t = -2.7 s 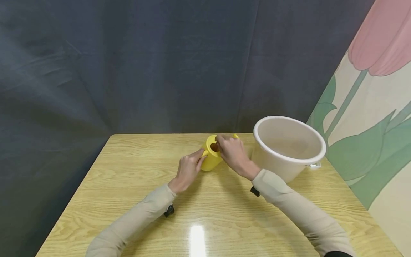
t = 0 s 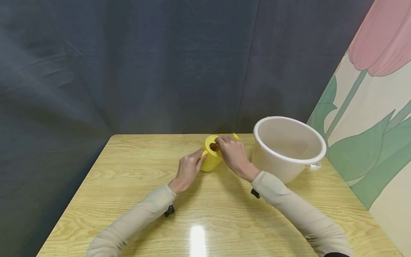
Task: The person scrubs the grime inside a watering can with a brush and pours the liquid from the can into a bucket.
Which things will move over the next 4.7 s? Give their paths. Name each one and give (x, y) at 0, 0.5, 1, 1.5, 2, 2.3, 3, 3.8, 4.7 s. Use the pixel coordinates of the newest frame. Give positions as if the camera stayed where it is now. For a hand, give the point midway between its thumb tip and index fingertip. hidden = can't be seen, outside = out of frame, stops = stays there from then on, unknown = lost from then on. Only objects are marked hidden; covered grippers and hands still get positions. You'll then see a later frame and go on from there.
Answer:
right hand: (221, 143) (223, 142) (224, 140) (221, 142) (222, 142) (221, 140) (219, 139) (224, 135) (222, 140)

